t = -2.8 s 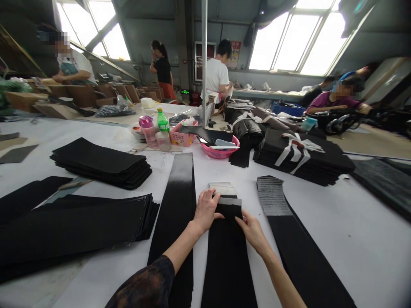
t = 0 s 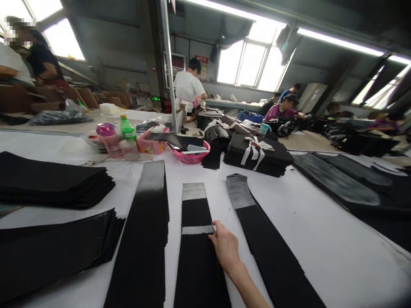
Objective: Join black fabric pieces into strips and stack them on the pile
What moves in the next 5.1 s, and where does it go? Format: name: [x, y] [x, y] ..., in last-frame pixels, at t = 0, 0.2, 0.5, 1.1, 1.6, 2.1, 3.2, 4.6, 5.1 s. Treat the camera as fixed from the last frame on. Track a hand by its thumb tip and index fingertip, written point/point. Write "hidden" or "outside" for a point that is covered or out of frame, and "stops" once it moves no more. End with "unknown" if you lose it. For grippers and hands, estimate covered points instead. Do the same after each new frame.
black fabric strip with glued end: [202, 272] [206, 267] stops
black fabric strip with glued end: [276, 257] [276, 257] [276, 257] [268, 254] [269, 252] [266, 243] [271, 249] [295, 257] [231, 282]
right hand: [213, 236]/[212, 228] [214, 236]/[212, 231] [242, 213]/[238, 210] [247, 211]/[245, 208] [249, 212]/[246, 209] [254, 216]/[251, 215] [259, 219]/[254, 218] [307, 258]/[303, 246] [242, 244]/[241, 247]

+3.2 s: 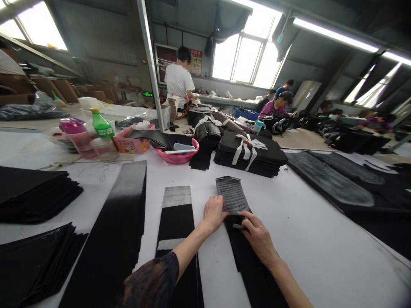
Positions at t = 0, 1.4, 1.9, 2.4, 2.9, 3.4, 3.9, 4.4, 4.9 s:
black fabric strip with glued end: [257, 274] [284, 303] outside outside outside outside outside outside outside
left hand: [227, 214]/[224, 207] outside/[281, 293] outside/[199, 301] outside outside outside [155, 288]/[160, 275] [159, 281]/[160, 278] [162, 278]/[161, 271]
right hand: [247, 228]/[242, 228] [300, 297]/[296, 278] [218, 274]/[218, 275] [198, 243]/[199, 242] [189, 249]/[194, 256] [191, 252]/[193, 260] [193, 255]/[195, 259] [193, 259]/[195, 264] [197, 265]/[200, 266]

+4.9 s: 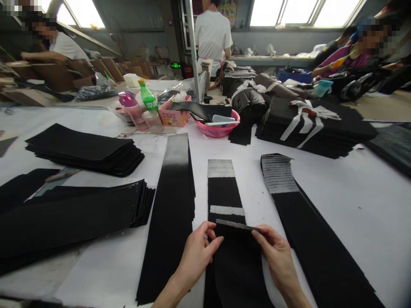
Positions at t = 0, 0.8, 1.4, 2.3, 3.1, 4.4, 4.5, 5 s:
black fabric strip with glued end: [240, 272] [234, 262] [232, 255] [233, 252] [232, 253] [233, 256] [232, 257] [233, 263]
left hand: [222, 236]/[218, 229] [215, 215]/[210, 228] [215, 212]/[209, 224] [214, 212]/[208, 225] [215, 212]/[209, 226] [215, 212]/[209, 225] [215, 213]/[209, 225] [212, 214]/[208, 222]
right hand: [254, 233]/[255, 234] [245, 218]/[248, 228] [243, 215]/[249, 227] [245, 215]/[248, 225] [245, 216]/[247, 224] [243, 216]/[248, 223] [243, 215]/[249, 222] [247, 218]/[250, 216]

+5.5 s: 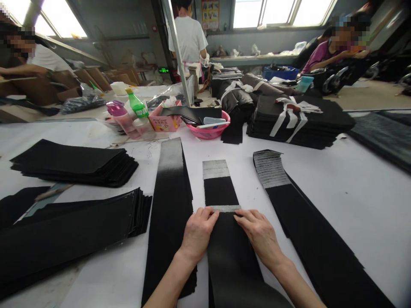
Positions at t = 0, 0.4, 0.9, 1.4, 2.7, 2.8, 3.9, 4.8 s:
black fabric strip with glued end: [234, 264] [235, 268] [236, 270] [235, 270] [234, 270] [235, 270] [234, 271] [234, 231]
left hand: [213, 220]/[219, 213] [216, 214]/[217, 216] [217, 211]/[219, 206] [219, 212]/[221, 211] [220, 217]/[228, 209] [220, 217]/[229, 209] [222, 217]/[236, 210] [213, 213]/[233, 212]
right hand: [241, 222]/[236, 221] [229, 209]/[227, 207] [226, 209]/[227, 206] [230, 210]/[226, 208] [234, 213]/[232, 215] [236, 212]/[233, 215] [242, 215]/[241, 216] [241, 218]/[239, 212]

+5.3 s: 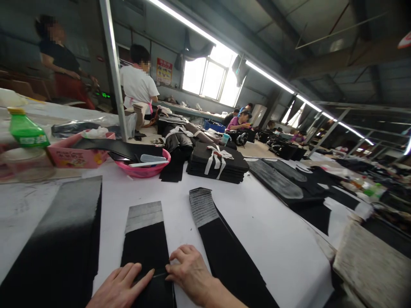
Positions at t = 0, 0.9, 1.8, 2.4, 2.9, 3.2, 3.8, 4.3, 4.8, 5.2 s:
black fabric strip with glued end: [154, 295] outside outside outside outside outside outside outside outside outside
right hand: [163, 281]/[166, 270] [155, 278]/[146, 275] [157, 274]/[135, 282] [153, 277]/[132, 284] [153, 277]/[136, 284] [144, 288]/[134, 284] [145, 286]/[131, 288] [145, 283]/[129, 290] [142, 282]/[126, 292] [142, 286]/[128, 295]

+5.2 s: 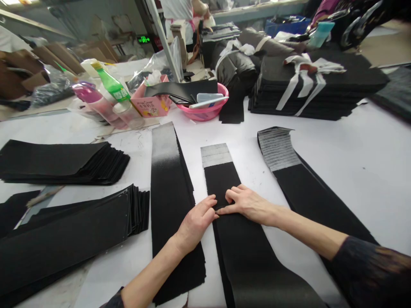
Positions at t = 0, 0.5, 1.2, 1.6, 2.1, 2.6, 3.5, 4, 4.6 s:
black fabric strip with glued end: [248, 264] [253, 272] [265, 297] [262, 300] [255, 293] [256, 289] outside outside outside
left hand: [214, 215]/[216, 214] [216, 216]/[214, 211] [226, 232]/[226, 235] [225, 246]/[225, 237] [223, 233]/[223, 229] [223, 233]/[221, 230] [219, 249]/[221, 251] [226, 254]/[226, 255] [226, 259]/[227, 262]
right hand: [229, 209]/[220, 211] [235, 210]/[236, 208] [245, 220]/[247, 221] [249, 220]/[250, 219] [238, 214]/[249, 228] [260, 201]/[245, 210] [241, 228]/[244, 232] [223, 246]/[225, 252] [217, 253]/[221, 261]

